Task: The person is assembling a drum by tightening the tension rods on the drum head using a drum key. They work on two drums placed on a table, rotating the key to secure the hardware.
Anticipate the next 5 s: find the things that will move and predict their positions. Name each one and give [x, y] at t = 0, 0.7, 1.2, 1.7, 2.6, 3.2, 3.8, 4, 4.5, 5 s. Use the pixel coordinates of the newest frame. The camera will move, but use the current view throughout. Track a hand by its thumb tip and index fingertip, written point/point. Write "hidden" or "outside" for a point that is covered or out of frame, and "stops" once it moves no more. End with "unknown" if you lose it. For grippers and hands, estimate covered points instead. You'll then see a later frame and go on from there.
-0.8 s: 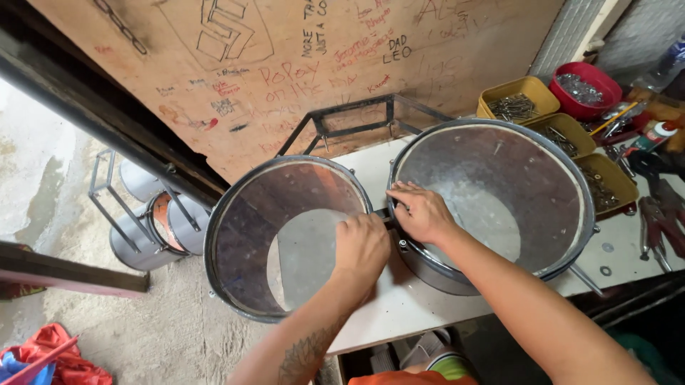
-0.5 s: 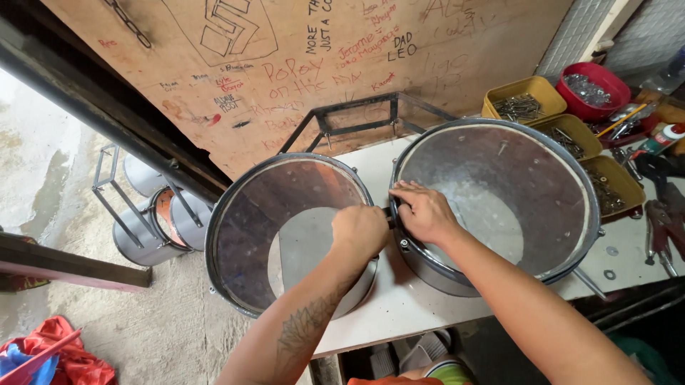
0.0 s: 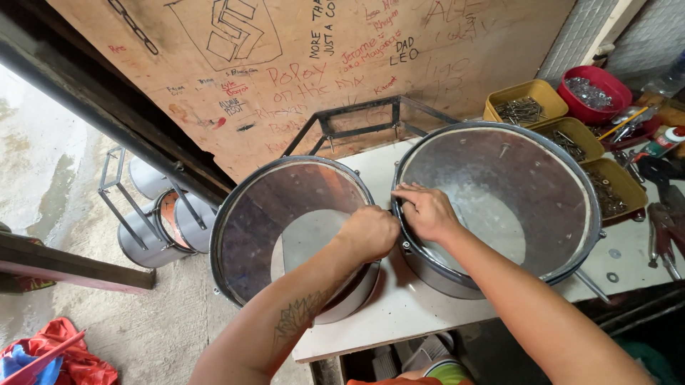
small metal drum key: hidden [365, 237] [363, 239] [396, 256] [374, 252] [345, 252] [282, 341] [284, 346] [293, 329] [288, 324]
left hand: [389, 231]/[387, 233] [415, 273]/[400, 234] [407, 249]/[396, 243] [405, 257]/[376, 247] [378, 259]/[369, 253] [355, 251]/[352, 244] [290, 331]/[292, 322] [291, 332]/[292, 326] [291, 337]/[294, 327] [286, 333]/[284, 313]

